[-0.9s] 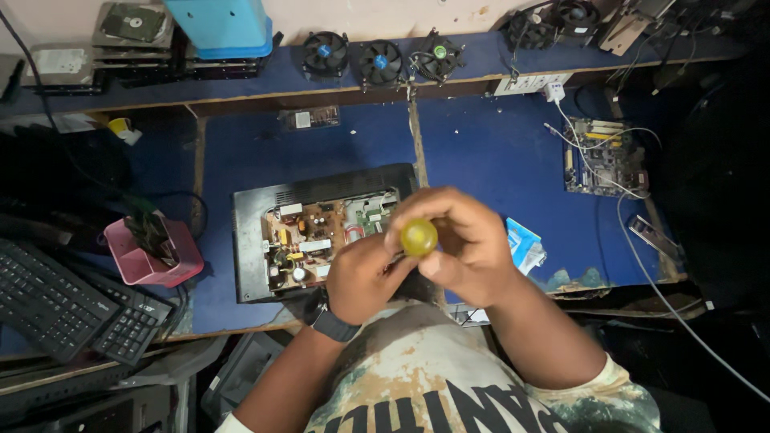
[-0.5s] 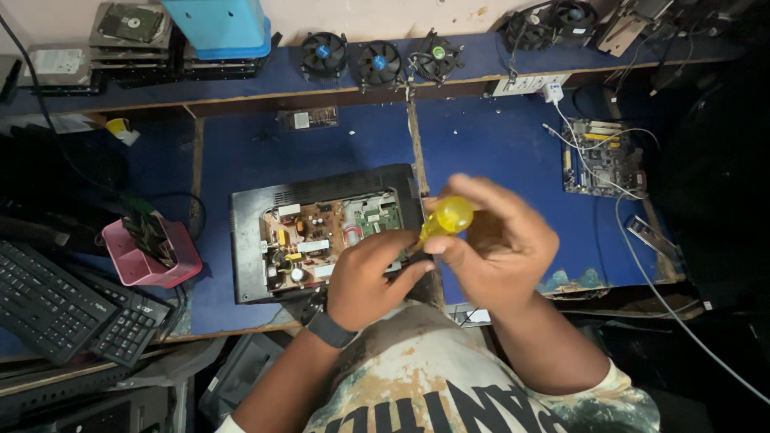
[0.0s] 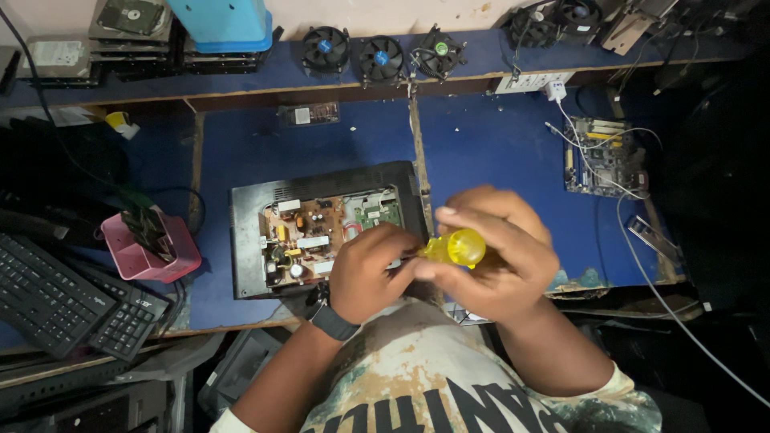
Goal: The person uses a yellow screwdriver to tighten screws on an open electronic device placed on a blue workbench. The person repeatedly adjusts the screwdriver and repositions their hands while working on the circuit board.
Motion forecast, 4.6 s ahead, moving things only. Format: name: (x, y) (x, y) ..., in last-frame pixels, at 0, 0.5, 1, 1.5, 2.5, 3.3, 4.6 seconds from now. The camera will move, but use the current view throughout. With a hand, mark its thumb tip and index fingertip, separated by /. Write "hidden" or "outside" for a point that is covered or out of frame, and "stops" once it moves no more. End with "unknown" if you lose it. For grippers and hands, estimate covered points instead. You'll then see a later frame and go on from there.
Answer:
yellow screwdriver: (443, 249) (431, 245) (436, 245) (443, 248) (439, 240) (420, 241) (193, 278)
left hand: (421, 259)/(415, 246) (421, 257)/(416, 240) (420, 258)/(420, 239) (422, 263)/(421, 242) (417, 259)/(419, 238) (412, 257)/(413, 243) (306, 277)/(298, 265)
right hand: (424, 272)/(450, 205) (432, 274)/(443, 206) (452, 259)/(451, 199) (450, 262)/(447, 208) (439, 254)/(444, 205) (458, 238)/(458, 202) (411, 263)/(406, 254)

